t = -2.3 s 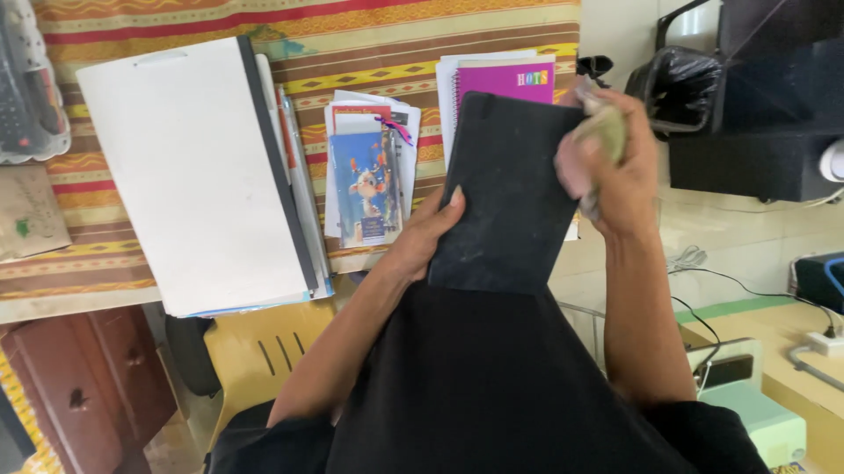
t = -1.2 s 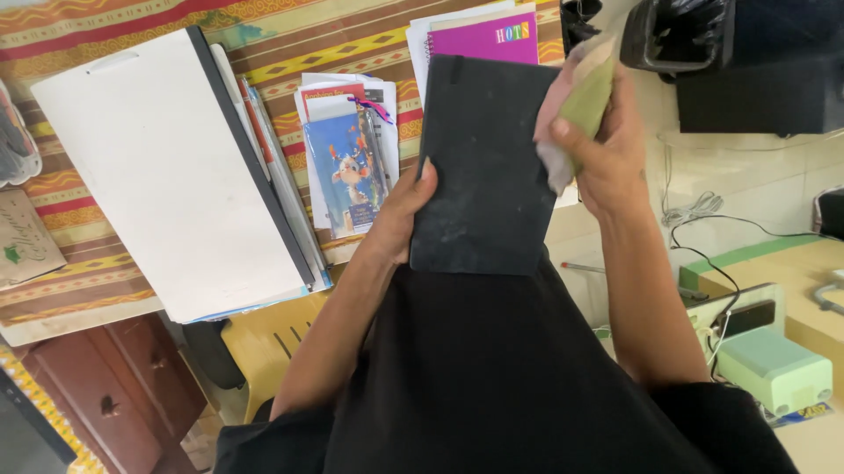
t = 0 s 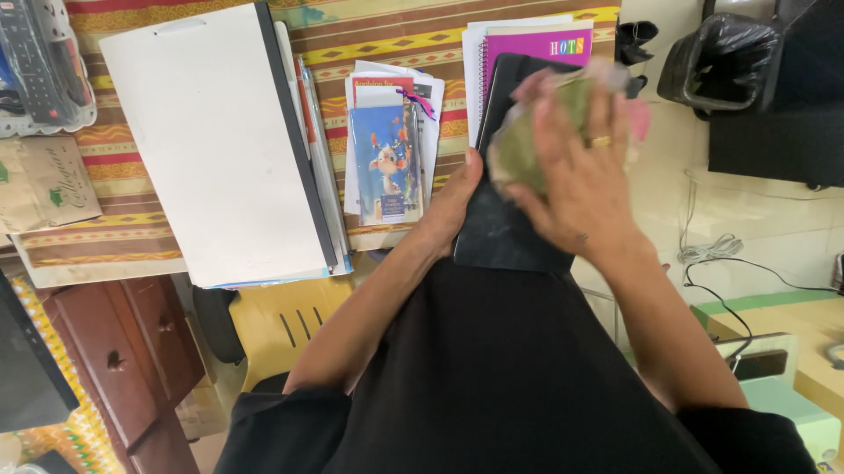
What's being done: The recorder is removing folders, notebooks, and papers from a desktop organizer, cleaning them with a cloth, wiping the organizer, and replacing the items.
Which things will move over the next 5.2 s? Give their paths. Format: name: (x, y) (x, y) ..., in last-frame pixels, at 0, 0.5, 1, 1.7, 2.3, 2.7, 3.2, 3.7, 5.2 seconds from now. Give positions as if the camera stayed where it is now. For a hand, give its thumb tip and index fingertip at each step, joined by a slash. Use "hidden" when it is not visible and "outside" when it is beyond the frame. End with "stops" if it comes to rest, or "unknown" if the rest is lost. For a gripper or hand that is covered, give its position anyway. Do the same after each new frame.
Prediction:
black DepEd notebook: (525, 165) (517, 145) (516, 152) (514, 165) (519, 178) (525, 181) (524, 183) (529, 160) (578, 130)
green and pink cloth: (561, 129) (529, 169) (520, 193) (520, 193) (541, 166) (542, 155) (526, 142) (570, 183) (614, 177)
left hand: (468, 151)/(514, 157) (441, 144)/(489, 145) (441, 150)/(497, 165) (442, 155)/(493, 173) (442, 159)/(493, 170) (447, 160)/(499, 170) (447, 164)/(481, 152) (459, 148)/(487, 148) (433, 126)/(438, 117)
right hand: (506, 193)/(536, 108) (495, 222)/(477, 184) (488, 243)/(462, 224) (490, 239)/(471, 226) (505, 216)/(503, 207) (505, 206)/(503, 194) (496, 188)/(493, 168) (554, 181)/(582, 132) (587, 156)/(611, 126)

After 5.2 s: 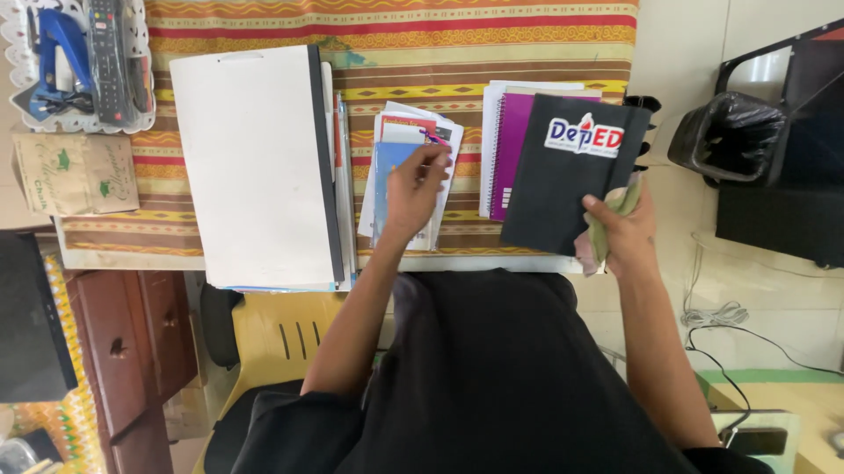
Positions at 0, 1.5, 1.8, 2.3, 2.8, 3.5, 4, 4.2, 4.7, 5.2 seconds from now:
black DepEd notebook: (572, 176) (545, 153) stops
green and pink cloth: (607, 224) (622, 221) (636, 216) (547, 232) (574, 206) (490, 218) (463, 236) (485, 190) (489, 222) (547, 182)
blue cartoon booklet in plastic: (398, 191) (402, 191) (403, 196) (459, 215) (491, 204) (504, 196) (470, 189) (490, 207) (494, 202) (507, 228)
left hand: (444, 158)/(449, 151) (413, 202)/(364, 158) (402, 206)/(359, 163) (445, 217)/(430, 172) (416, 160)/(503, 155) (445, 162)/(511, 159) (407, 151)/(494, 149) (431, 169)/(495, 152) (431, 165)/(512, 165) (501, 222)/(534, 222)
right hand: (583, 201)/(607, 177) (616, 203)/(639, 185) (629, 194)/(657, 173) (538, 222)/(542, 176) (555, 208)/(602, 158) (460, 247)/(475, 164) (440, 272)/(444, 195) (455, 220)/(477, 132) (465, 257)/(473, 176) (531, 170)/(544, 158)

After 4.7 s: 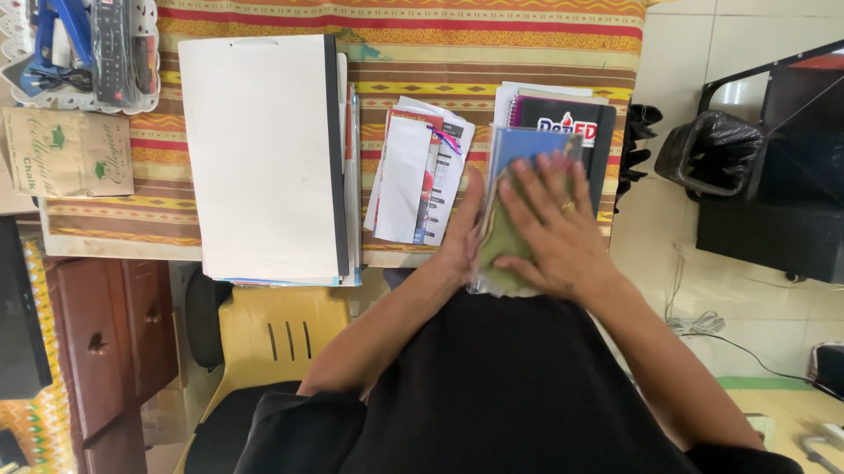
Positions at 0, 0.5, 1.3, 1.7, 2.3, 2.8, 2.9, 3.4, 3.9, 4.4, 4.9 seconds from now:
green and pink cloth: (520, 226) (574, 189) (575, 186) (593, 186) (549, 212) (503, 236) (503, 226) (514, 213) (520, 175) (551, 197) (575, 207)
blue cartoon booklet in plastic: (525, 207) (535, 233) (569, 156) (577, 179) (536, 143) (493, 165) (511, 176) (511, 190) (510, 203) (531, 197) (556, 202)
left hand: (462, 169)/(540, 172) (527, 228)/(555, 229) (517, 157)/(512, 169) (526, 175)/(526, 175) (507, 161)/(460, 114) (432, 141)/(508, 129) (440, 146)/(524, 140) (443, 173)/(503, 172) (453, 193)/(485, 176) (495, 196)/(510, 183) (512, 205)/(507, 179)
right hand: (493, 261)/(505, 181) (560, 177)/(572, 166) (588, 176)/(601, 138) (600, 169)/(587, 150) (546, 202)/(560, 186) (494, 258)/(504, 197) (478, 259)/(495, 187) (487, 226)/(509, 177) (502, 209)/(508, 153) (538, 211)/(582, 145) (572, 207)/(600, 168)

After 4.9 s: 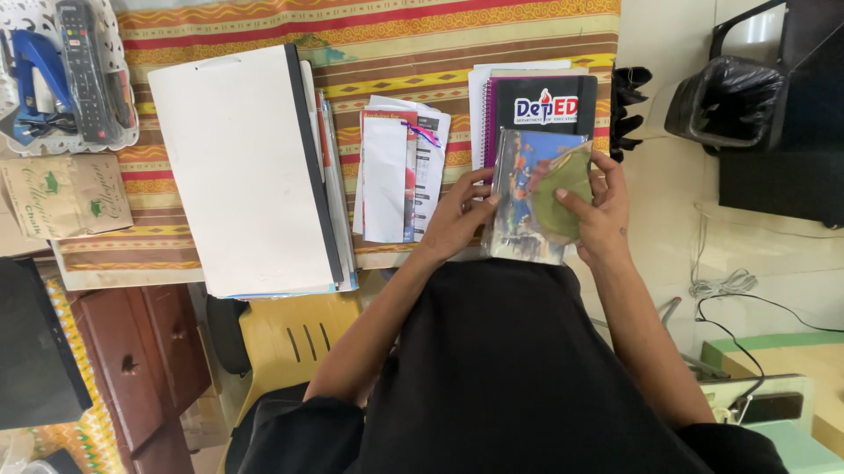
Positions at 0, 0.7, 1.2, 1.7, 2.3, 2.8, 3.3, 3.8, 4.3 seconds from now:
green and pink cloth: (562, 195) (591, 179) (515, 204) (496, 211) (453, 207) (462, 173) (504, 149) (572, 123) (468, 207)
blue cartoon booklet in plastic: (535, 195) (533, 158) stops
white and blue card with ribbon: (385, 179) (385, 179) (392, 167) (402, 182) (465, 186) (475, 187) (484, 187) (505, 198) (479, 140)
left hand: (496, 199)/(491, 172) (427, 187)/(393, 153) (434, 205)/(372, 156) (398, 190)/(369, 164) (419, 172)/(455, 159) (397, 156)/(460, 134) (489, 188)/(491, 138) (506, 200)/(489, 163) (414, 143)/(485, 134)
right hand: (558, 195)/(584, 152) (594, 175)/(617, 141) (518, 205)/(528, 165) (495, 212)/(498, 172) (453, 223)/(451, 171) (446, 220)/(458, 145) (494, 154)/(501, 107) (576, 122)/(569, 83) (450, 251)/(456, 176)

